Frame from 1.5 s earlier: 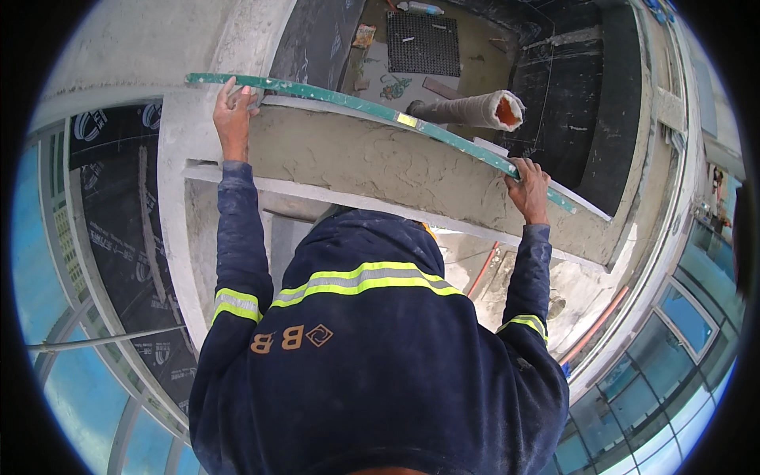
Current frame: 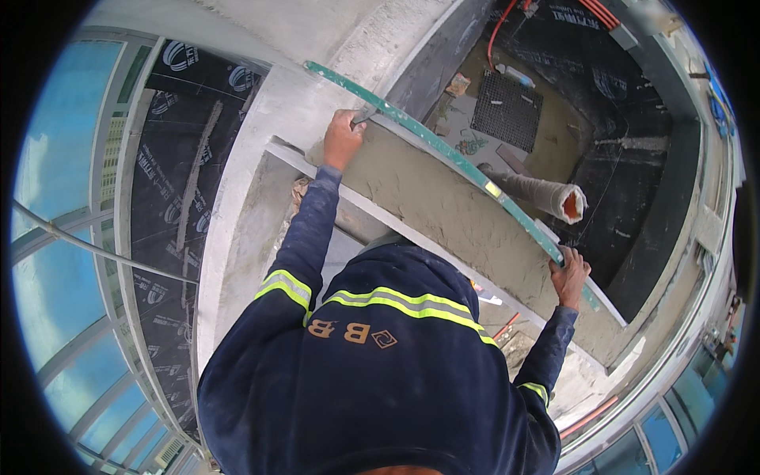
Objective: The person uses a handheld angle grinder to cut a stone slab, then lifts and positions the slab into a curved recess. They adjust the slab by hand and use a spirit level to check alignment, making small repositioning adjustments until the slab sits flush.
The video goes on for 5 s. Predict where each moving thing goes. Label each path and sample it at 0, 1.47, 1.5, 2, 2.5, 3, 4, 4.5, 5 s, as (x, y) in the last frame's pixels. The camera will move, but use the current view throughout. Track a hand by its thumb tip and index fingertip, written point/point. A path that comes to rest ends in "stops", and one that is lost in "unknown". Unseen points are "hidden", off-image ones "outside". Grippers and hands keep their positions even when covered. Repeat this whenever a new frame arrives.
green spirit level: (484, 183) (333, 171) (333, 171) (338, 159) stops
long silver metal edge strip: (418, 50) (418, 50) (418, 50) (418, 50) (392, 18) (423, 19) (414, 24) (414, 25) (421, 27)
left hand: (362, 125)/(358, 113) (295, 108)/(292, 104) (305, 107)/(303, 100) (365, 120)/(366, 112) (374, 122)/(370, 119) (339, 120)/(340, 110) (349, 126)/(345, 119) (360, 127)/(356, 120) (366, 124)/(366, 117)
right hand: (553, 263)/(561, 248) (421, 250)/(433, 234) (421, 250)/(433, 234) (418, 234)/(434, 217) (417, 155)/(429, 153) (426, 85)/(418, 103) (418, 73)/(401, 78) stops

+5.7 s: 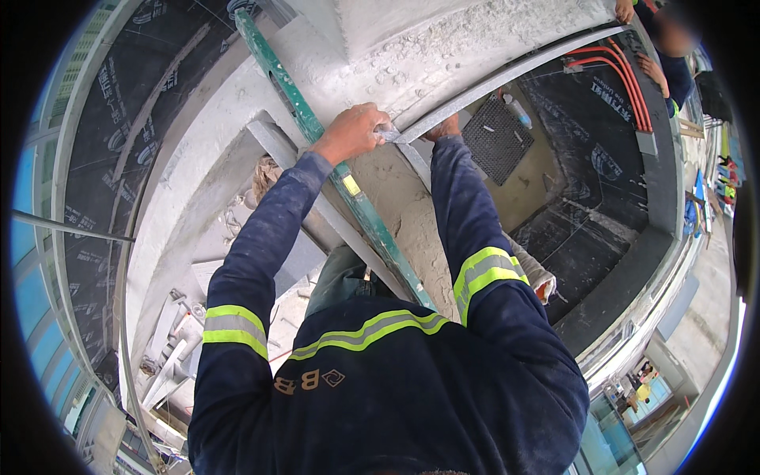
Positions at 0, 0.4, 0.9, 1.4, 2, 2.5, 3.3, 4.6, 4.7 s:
green spirit level: (351, 186) (351, 186) (351, 186) (351, 186) (370, 188) (386, 225) (500, 291) (493, 272) (493, 273)
long silver metal edge strip: (511, 72) (514, 72) (529, 70) (529, 69) (554, 104) (554, 104) (554, 104) hidden hidden
left hand: (382, 142)/(386, 129) (359, 132)/(362, 121) (382, 137)/(397, 122) (373, 140)/(397, 125) (255, 152)/(256, 139) (278, 145)/(278, 134) (432, 90)/(415, 96) (411, 72)/(396, 75) (411, 72)/(397, 75)
right hand: (449, 91)/(424, 89) (459, 93)/(434, 93) (469, 96)/(458, 104) (441, 88)/(449, 92) (384, 230)/(405, 210) (390, 249)/(418, 225) (492, 310)/(504, 301) (485, 303)/(499, 290) (485, 303)/(499, 290)

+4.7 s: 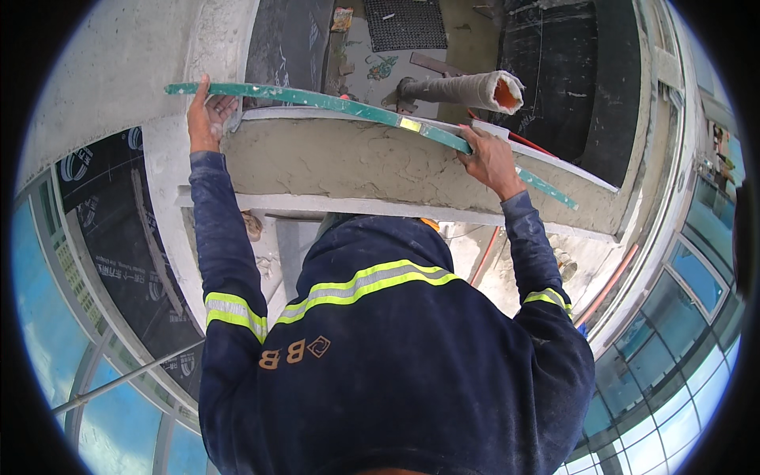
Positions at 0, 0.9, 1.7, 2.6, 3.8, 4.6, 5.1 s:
green spirit level: (406, 122) (407, 121) (407, 112) (408, 114) (395, 103) (413, 105) (413, 107)
left hand: (207, 78)/(216, 83) (205, 79)/(216, 85) (204, 79)/(214, 86) (207, 80)/(217, 85) (208, 72)/(221, 76) (214, 67)/(219, 82) (175, 117)/(193, 114)
right hand: (461, 153)/(462, 131) (462, 149)/(468, 135) (466, 140)/(474, 130) (468, 142)/(473, 130) (467, 139)/(474, 127) (472, 143)/(479, 122) (475, 151)/(486, 115)

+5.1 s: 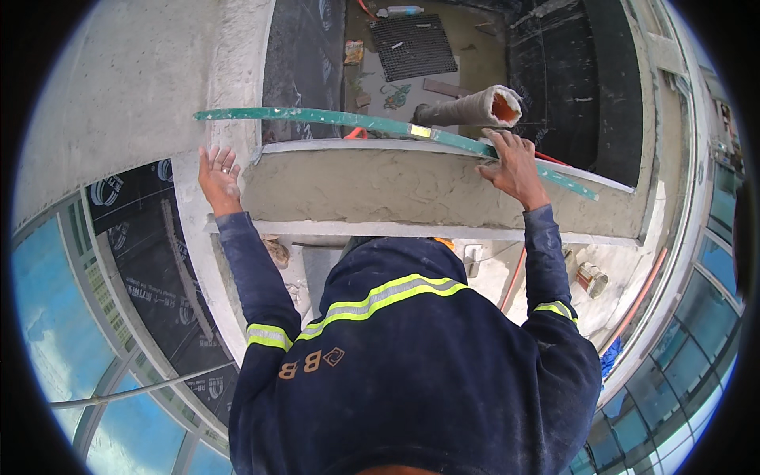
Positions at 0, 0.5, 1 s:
left hand: (200, 150)/(218, 147) (253, 223)/(264, 237) (328, 225)/(328, 234)
right hand: (481, 166)/(487, 129) (457, 233)/(467, 233) (444, 255)/(450, 252)

